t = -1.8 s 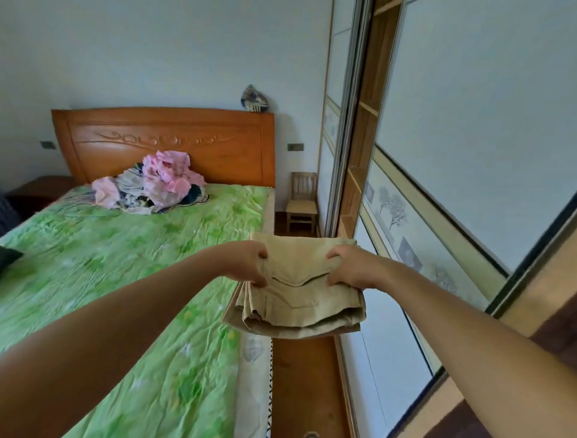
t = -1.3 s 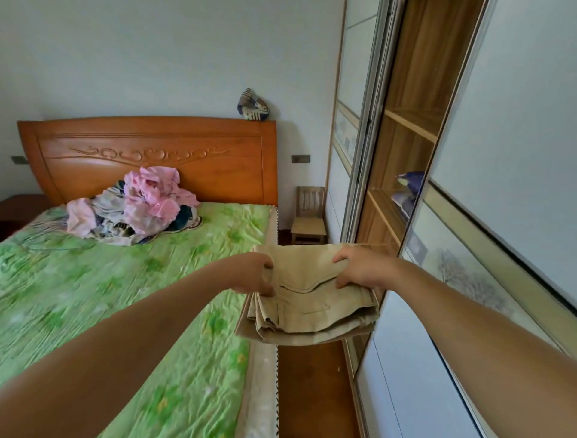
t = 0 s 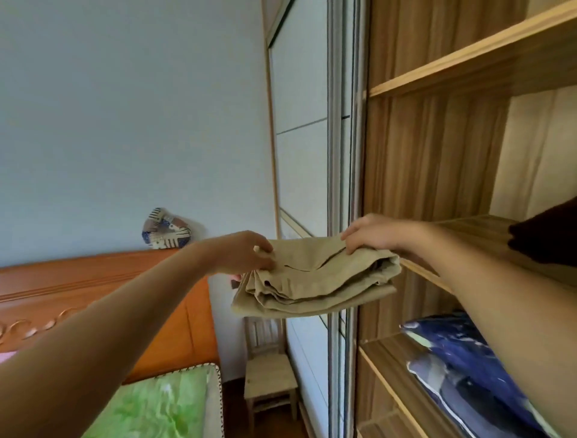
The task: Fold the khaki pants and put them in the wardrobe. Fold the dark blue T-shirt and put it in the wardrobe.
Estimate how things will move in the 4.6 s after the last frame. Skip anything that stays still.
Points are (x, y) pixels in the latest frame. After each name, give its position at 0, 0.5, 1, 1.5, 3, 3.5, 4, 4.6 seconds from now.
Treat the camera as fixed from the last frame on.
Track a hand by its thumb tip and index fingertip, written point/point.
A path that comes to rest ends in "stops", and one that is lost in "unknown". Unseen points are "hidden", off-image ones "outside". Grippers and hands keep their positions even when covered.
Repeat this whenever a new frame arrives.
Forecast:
folded khaki pants: (312, 275) (429, 264) (516, 279) outside (563, 294) (509, 258) (509, 258) hidden
left hand: (275, 261)/(275, 252) (395, 242)/(400, 235) (482, 253)/(494, 244) (555, 283)/(572, 271) outside (547, 323)/outside unknown
right hand: (342, 249)/(344, 245) (472, 253)/(476, 252) outside outside outside outside unknown

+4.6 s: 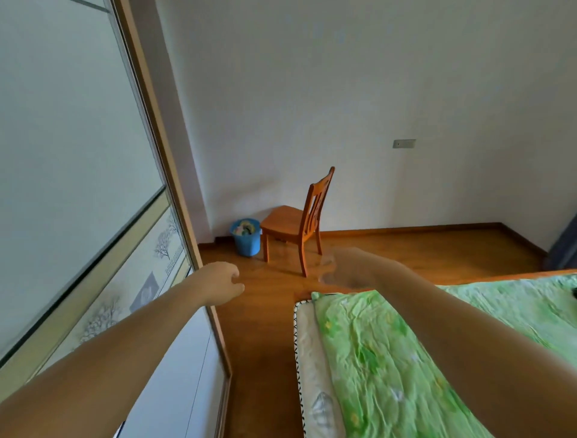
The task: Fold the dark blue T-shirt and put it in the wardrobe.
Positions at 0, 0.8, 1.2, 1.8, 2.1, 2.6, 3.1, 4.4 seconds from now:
left hand: (244, 284)/(238, 271) (277, 204)/(276, 202) (294, 190)/(293, 188) (314, 174)/(316, 174) (338, 176)/(342, 176) (406, 181)/(412, 181) (475, 185)/(481, 186) outside
right hand: (317, 278)/(321, 262) (316, 207)/(322, 202) (325, 193)/(330, 191) (335, 181)/(343, 182) (351, 185)/(359, 187) (422, 191)/(430, 195) (489, 199)/(500, 206) outside

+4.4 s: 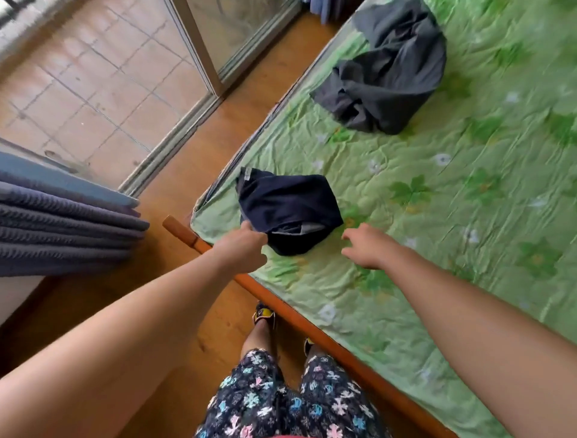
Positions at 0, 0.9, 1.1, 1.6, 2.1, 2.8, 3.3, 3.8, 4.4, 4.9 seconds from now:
dark blue and grey T-shirt: (290, 210) (288, 196) (314, 159) outside outside outside outside outside outside outside
left hand: (263, 254)/(263, 239) (265, 159)/(262, 153) (283, 83)/(286, 77) outside unknown
right hand: (343, 248)/(343, 236) (365, 175)/(354, 171) (429, 133)/(406, 118) outside unknown

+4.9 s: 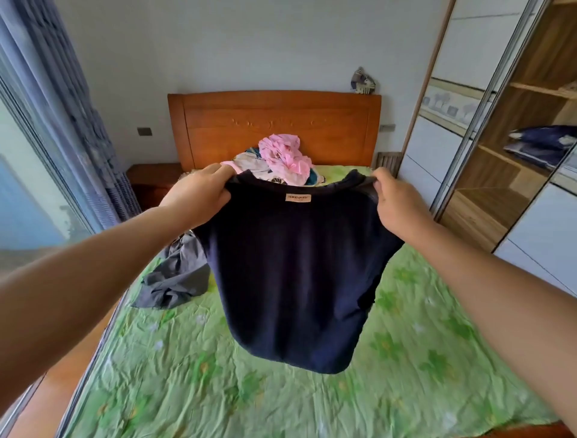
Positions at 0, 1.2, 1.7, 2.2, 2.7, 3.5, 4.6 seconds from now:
dark blue and grey T-shirt: (296, 269) (318, 172) (300, 284) (296, 315) (296, 330) stops
left hand: (223, 189)/(229, 177) (275, 158)/(268, 153) (278, 334)/(276, 328) (266, 400)/(277, 394) (258, 400)/(251, 391) (254, 358)/(255, 360) (237, 352)/(237, 353)
right hand: (377, 183)/(376, 181) (357, 156)/(356, 152) (355, 317)/(346, 315) (361, 377)/(344, 379) (357, 385)/(361, 378) (342, 344)/(343, 346) (348, 331)/(350, 333)

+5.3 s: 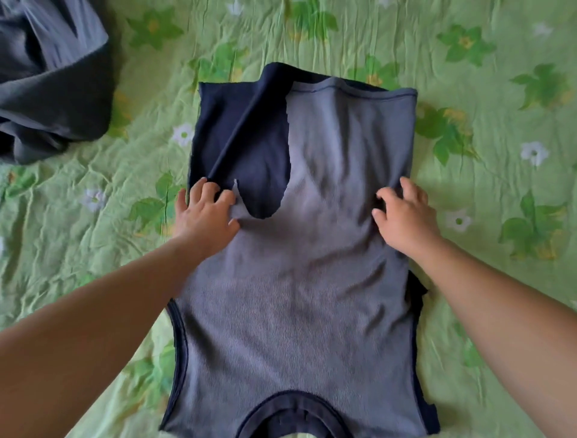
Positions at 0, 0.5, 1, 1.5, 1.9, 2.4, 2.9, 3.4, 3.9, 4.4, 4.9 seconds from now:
dark blue and grey T-shirt: (298, 253) (300, 219) (293, 217) (292, 215) (292, 207) (292, 236) (292, 236) (292, 236) (290, 217) (293, 191) (297, 258)
left hand: (234, 221)/(230, 198) (203, 103)/(202, 87) (168, 109)/(174, 98) (278, 89)/(283, 88) (289, 92)/(287, 65) (309, 183)/(304, 147) (246, 398)/(253, 356) outside/(218, 396) (160, 313)/(168, 304) (221, 306)/(223, 271) (220, 395)/(224, 369)
right hand: (377, 213)/(382, 197) (387, 109)/(400, 96) (383, 88)/(395, 86) (391, 91)/(401, 88) (363, 113)/(377, 88) (321, 179)/(335, 148) (337, 373)/(348, 331) outside/(375, 388) (428, 315)/(417, 295) (370, 294)/(353, 275) (373, 381)/(355, 370)

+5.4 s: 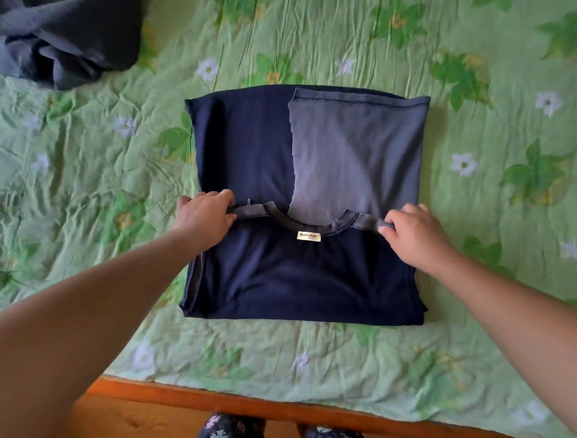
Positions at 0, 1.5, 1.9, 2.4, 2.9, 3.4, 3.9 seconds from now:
dark blue and grey T-shirt: (305, 210) (306, 175) (306, 175) (313, 174) (308, 182) (335, 177) (350, 171)
left hand: (234, 214)/(230, 204) (259, 183)/(249, 153) (238, 220)/(226, 189) (209, 215)/(184, 193) (206, 221)/(199, 213) (296, 215)/(282, 211) (417, 224)/(399, 216)
right hand: (384, 228)/(394, 226) (349, 190)/(370, 158) (370, 229)/(394, 198) (274, 181)/(274, 171) (189, 140)/(205, 124) (291, 103)/(273, 91) (410, 127)/(405, 116)

